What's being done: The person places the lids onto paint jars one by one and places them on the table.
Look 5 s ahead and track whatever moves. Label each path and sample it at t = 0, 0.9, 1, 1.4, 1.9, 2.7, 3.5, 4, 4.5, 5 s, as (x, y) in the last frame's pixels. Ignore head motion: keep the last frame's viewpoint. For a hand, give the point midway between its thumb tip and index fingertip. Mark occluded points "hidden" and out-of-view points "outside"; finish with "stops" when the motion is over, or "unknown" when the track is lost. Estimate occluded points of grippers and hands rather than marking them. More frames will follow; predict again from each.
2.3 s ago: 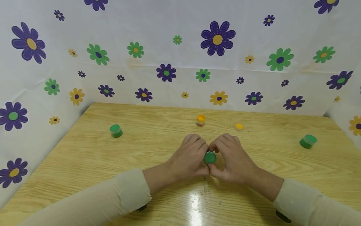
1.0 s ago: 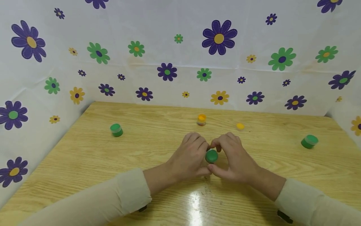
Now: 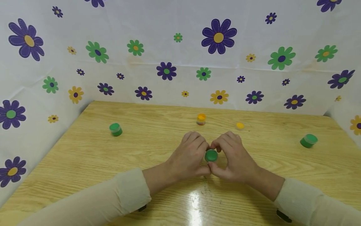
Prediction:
dark green paint jar: (210, 158) (211, 162) (210, 161) (190, 155) (159, 138) (143, 126) stops
dark green jar lid: (212, 155) (212, 160) (211, 159) (191, 152) (159, 135) (143, 123) stops
yellow paint jar: (201, 119) (201, 119) (201, 119) (201, 119) (201, 119) (201, 119) (201, 119) (203, 118) (197, 124) (181, 139)
yellow jar lid: (240, 126) (240, 126) (240, 126) (240, 126) (240, 126) (240, 126) (241, 125) (243, 125) (245, 125) (240, 142)
left hand: (203, 156) (201, 159) (200, 160) (182, 152) (155, 137) (139, 127) (177, 120) (193, 123) (187, 127) (175, 140)
right hand: (204, 154) (204, 156) (204, 156) (211, 149) (227, 137) (233, 124) (231, 125) (231, 125) (233, 126) (229, 142)

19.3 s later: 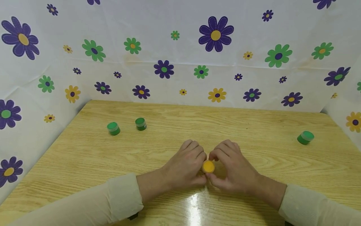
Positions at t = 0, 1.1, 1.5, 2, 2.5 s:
yellow paint jar: (208, 169) (207, 169) (206, 170) (214, 170) (246, 146)
yellow jar lid: (209, 166) (208, 167) (208, 168) (214, 167) (247, 143)
left hand: (196, 165) (197, 165) (195, 168) (192, 167) (161, 150)
right hand: (202, 164) (201, 164) (200, 164) (207, 165) (235, 144)

